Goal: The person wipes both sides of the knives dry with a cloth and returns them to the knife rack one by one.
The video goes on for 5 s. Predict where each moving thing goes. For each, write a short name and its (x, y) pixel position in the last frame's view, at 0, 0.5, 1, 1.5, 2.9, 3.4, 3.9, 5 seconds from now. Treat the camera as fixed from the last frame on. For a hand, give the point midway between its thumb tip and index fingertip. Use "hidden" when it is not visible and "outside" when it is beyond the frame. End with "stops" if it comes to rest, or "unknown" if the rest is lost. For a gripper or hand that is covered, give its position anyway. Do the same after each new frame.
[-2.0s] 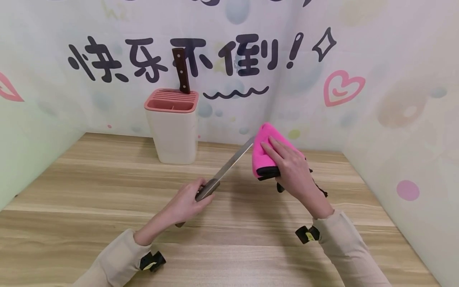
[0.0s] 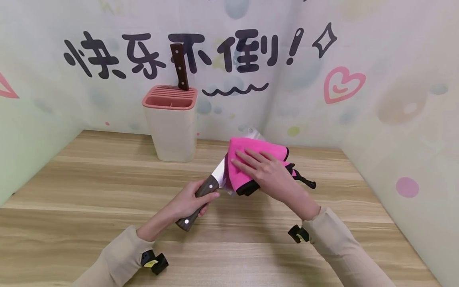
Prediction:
pink cloth with black trim: (255, 162) (265, 152) (269, 150) (257, 161) (253, 166) (267, 155) (270, 151) (254, 165)
right hand: (242, 166) (255, 157) (258, 156) (244, 168) (241, 175) (257, 162) (267, 154) (241, 173)

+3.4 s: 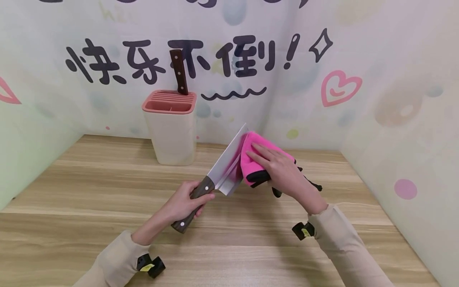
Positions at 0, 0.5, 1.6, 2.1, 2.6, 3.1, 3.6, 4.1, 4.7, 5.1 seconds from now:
steel cleaver with dark handle: (224, 171) (224, 170) (219, 168) (215, 168) (216, 169) (221, 170) (224, 171) (224, 170) (221, 168) (218, 167)
pink cloth with black trim: (265, 158) (268, 154) (253, 167) (246, 179) (248, 179) (257, 166) (270, 156) (272, 157) (260, 172) (251, 183)
right hand: (255, 165) (265, 157) (240, 176) (232, 186) (236, 186) (243, 177) (261, 161) (262, 164) (244, 181) (237, 191)

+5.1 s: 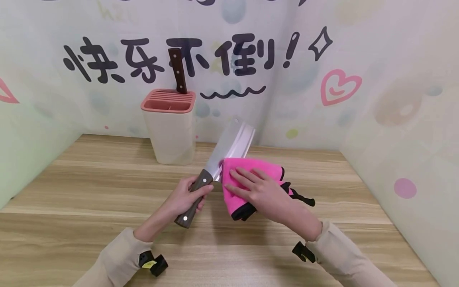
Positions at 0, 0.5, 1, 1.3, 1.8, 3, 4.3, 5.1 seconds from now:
steel cleaver with dark handle: (217, 166) (216, 165) (211, 175) (210, 183) (214, 180) (227, 177) (221, 176) (212, 178)
pink cloth with black trim: (250, 183) (246, 190) (242, 184) (240, 182) (246, 177) (266, 152) (255, 161) (242, 176)
left hand: (211, 188) (211, 188) (213, 195) (214, 198) (215, 197) (215, 200) (214, 197) (214, 196)
right hand: (236, 191) (232, 198) (230, 193) (228, 191) (232, 183) (258, 156) (242, 169) (230, 183)

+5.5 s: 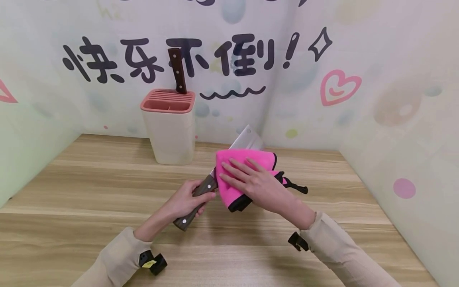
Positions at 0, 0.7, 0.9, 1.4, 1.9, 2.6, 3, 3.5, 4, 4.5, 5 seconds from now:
steel cleaver with dark handle: (214, 175) (225, 175) (226, 174) (225, 174) (219, 170) (212, 171) (211, 171) (216, 169) (221, 170) stops
pink cloth with black trim: (245, 174) (262, 157) (266, 155) (264, 157) (252, 165) (244, 178) (246, 173) (250, 168) (258, 160) (265, 155) (264, 156)
right hand: (232, 181) (251, 163) (257, 160) (254, 163) (237, 176) (229, 186) unknown

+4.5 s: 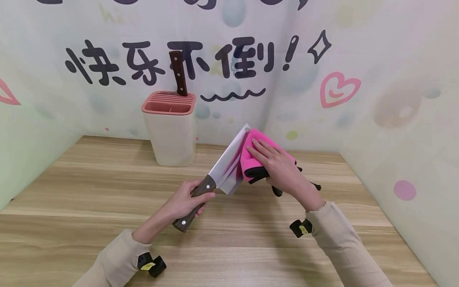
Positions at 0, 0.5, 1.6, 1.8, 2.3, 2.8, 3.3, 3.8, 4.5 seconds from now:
steel cleaver with dark handle: (224, 171) (224, 171) (213, 172) (212, 173) (212, 173) (218, 170) (223, 171) stops
pink cloth with black trim: (265, 156) (264, 157) (245, 174) (243, 177) (243, 180) (251, 170) (261, 162) (268, 157) (271, 157)
right hand: (257, 161) (253, 164) (229, 183) (228, 185) (231, 187) (238, 180) (248, 169) (259, 162) (262, 164)

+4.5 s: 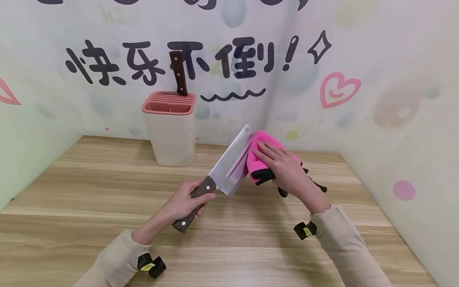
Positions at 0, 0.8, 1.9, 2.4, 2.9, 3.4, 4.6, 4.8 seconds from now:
steel cleaver with dark handle: (224, 171) (220, 170) (213, 174) (213, 179) (220, 177) (228, 179) (219, 176) (216, 176)
pink cloth with black trim: (271, 157) (256, 173) (245, 186) (244, 181) (253, 166) (263, 156) (252, 167) (248, 172)
right hand: (262, 164) (242, 183) (231, 194) (230, 188) (239, 174) (254, 160) (239, 173) (234, 177)

